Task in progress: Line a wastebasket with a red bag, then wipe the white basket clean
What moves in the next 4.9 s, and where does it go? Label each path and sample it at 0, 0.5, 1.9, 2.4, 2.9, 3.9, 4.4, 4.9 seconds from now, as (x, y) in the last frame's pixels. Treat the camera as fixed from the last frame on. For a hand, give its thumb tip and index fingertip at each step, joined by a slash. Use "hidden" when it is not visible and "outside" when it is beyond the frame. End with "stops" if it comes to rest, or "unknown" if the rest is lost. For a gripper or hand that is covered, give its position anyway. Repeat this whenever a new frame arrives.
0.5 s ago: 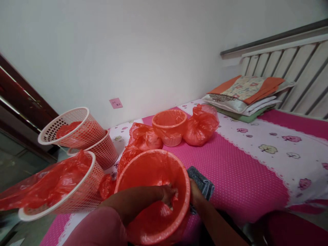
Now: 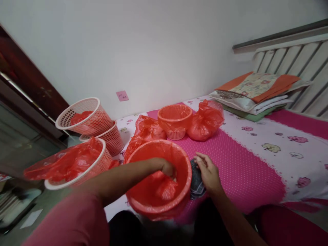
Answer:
left hand: (182, 179)/(180, 177) (146, 216)/(149, 207) (142, 208)/(140, 208) (135, 147)/(134, 141) (147, 150)/(145, 149) (145, 151)/(143, 150) (142, 154)/(139, 154) (135, 158)/(130, 166)
right hand: (197, 158)/(195, 156) (168, 207)/(167, 206) (189, 195)/(190, 192) (163, 142)/(160, 138) (146, 150)/(145, 147) (178, 155)/(173, 153) (186, 168)/(188, 160) (177, 150)/(170, 148)

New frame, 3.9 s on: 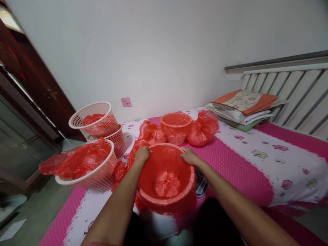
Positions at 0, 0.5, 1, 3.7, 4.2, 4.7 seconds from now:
pink perforated wastebasket: (166, 178) (165, 176) (166, 180) (165, 168) stops
red plastic bag liner: (167, 180) (165, 177) (166, 180) (165, 168) stops
left hand: (150, 152)/(148, 152) (147, 154)/(144, 155) (143, 156)/(137, 165) (145, 155)/(143, 156) (133, 157)/(133, 157) (156, 196)/(148, 184)
right hand: (181, 156)/(176, 154) (189, 166)/(190, 160) (181, 151)/(174, 149) (199, 157)/(194, 152) (202, 167)/(198, 164) (179, 199)/(177, 193)

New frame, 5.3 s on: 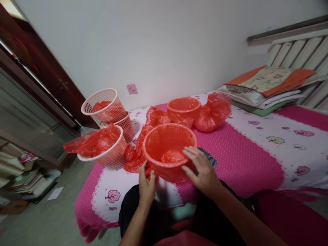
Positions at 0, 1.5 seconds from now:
left hand: (153, 169)/(147, 161) (179, 165)/(181, 164)
right hand: (185, 164)/(183, 151) (186, 172)/(183, 169)

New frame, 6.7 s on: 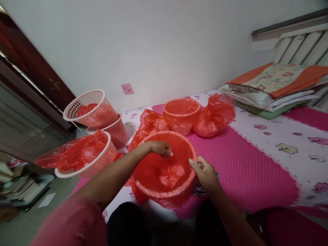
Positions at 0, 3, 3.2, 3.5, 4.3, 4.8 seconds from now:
pink perforated wastebasket: (165, 169) (171, 178) (169, 176) (165, 171) (163, 171) (166, 169)
red plastic bag liner: (166, 171) (170, 179) (168, 177) (165, 172) (163, 171) (166, 167)
right hand: (188, 159)/(198, 168) (150, 141)/(157, 143) (165, 141)/(168, 140) (188, 137)/(190, 131) (189, 184)/(189, 165) (182, 183)/(179, 184)

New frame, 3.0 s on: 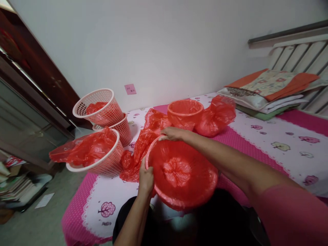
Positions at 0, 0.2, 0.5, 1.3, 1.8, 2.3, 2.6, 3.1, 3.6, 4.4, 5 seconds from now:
pink perforated wastebasket: (181, 171) (180, 168) (177, 164) (175, 163) (176, 163) (176, 163) (177, 162) (174, 157) (171, 159) (165, 163) (173, 158)
red plastic bag liner: (180, 172) (179, 170) (177, 164) (175, 163) (176, 161) (175, 162) (177, 162) (174, 156) (171, 159) (165, 163) (173, 158)
right hand: (159, 138)/(165, 139) (173, 138)/(175, 137) (195, 135)/(196, 129) (199, 175)/(199, 158) (191, 175)/(188, 177) (190, 175)/(188, 177) (190, 177)/(183, 175) (210, 159)/(203, 163) (200, 159)/(200, 163) (198, 155)/(198, 161) (189, 162)/(197, 170)

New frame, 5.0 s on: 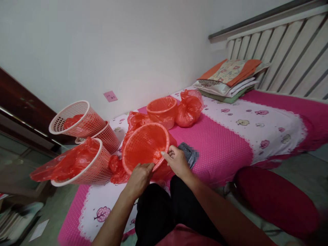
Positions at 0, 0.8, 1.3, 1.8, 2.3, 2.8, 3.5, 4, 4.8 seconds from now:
pink perforated wastebasket: (149, 152) (144, 161) (145, 160) (146, 161) (147, 161) (145, 160) (157, 159) (159, 154) (152, 158)
red plastic bag liner: (149, 152) (144, 161) (145, 161) (146, 161) (146, 162) (145, 162) (150, 161) (152, 157) (149, 159)
left hand: (154, 172)/(155, 173) (152, 153)/(154, 154) (152, 158)/(154, 158) unknown
right hand: (162, 152)/(169, 157) (169, 149)/(168, 155) (166, 153)/(167, 158) (165, 152)/(168, 156) (167, 151)/(170, 154) (157, 153)/(162, 156) (146, 173)/(152, 176) (170, 159)/(172, 166) (164, 152)/(168, 155)

